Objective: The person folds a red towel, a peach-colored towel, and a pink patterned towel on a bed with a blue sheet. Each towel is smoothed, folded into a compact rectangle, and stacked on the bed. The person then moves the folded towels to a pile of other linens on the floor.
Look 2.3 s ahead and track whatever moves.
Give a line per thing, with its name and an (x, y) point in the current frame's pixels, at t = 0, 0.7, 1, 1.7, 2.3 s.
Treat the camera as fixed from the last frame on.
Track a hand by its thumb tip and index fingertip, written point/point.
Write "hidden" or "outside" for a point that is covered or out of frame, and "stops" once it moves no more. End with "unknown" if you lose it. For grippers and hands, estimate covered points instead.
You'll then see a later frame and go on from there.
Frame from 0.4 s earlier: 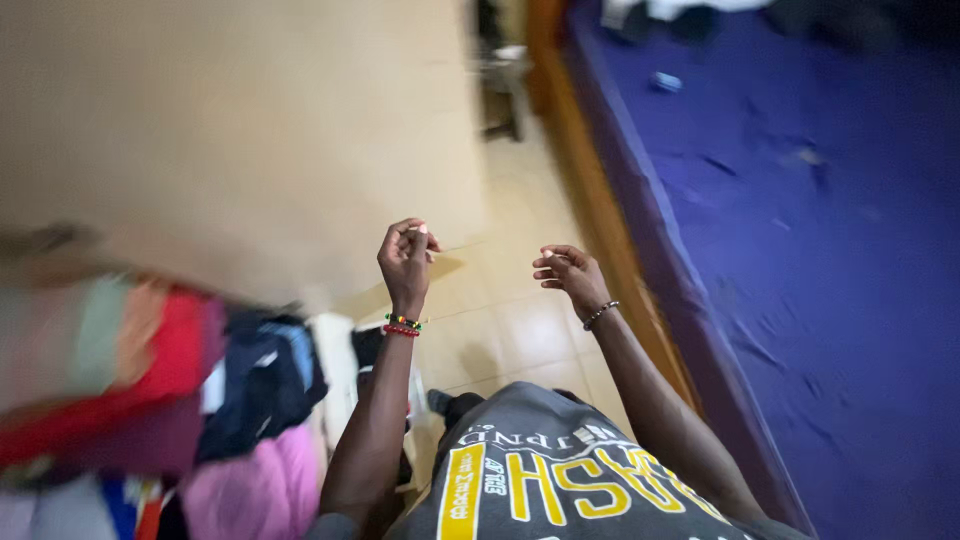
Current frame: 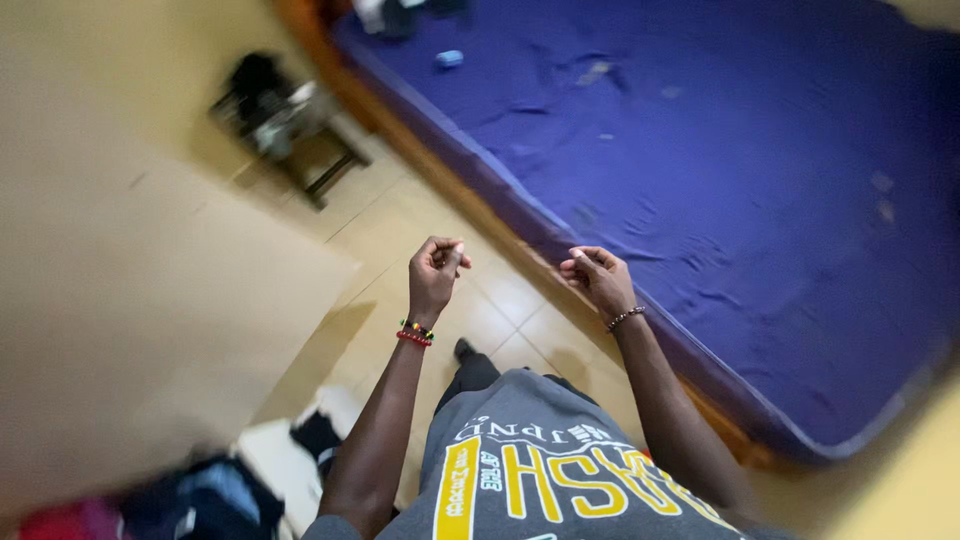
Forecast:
left hand: (459, 247)/(461, 246) (677, 210)/(675, 219) (707, 218)/(710, 221) (688, 229)/(696, 231) (728, 203)/(728, 202)
right hand: (577, 252)/(572, 253) (759, 277)/(749, 275) (804, 281)/(791, 278) (844, 248)/(827, 247) outside

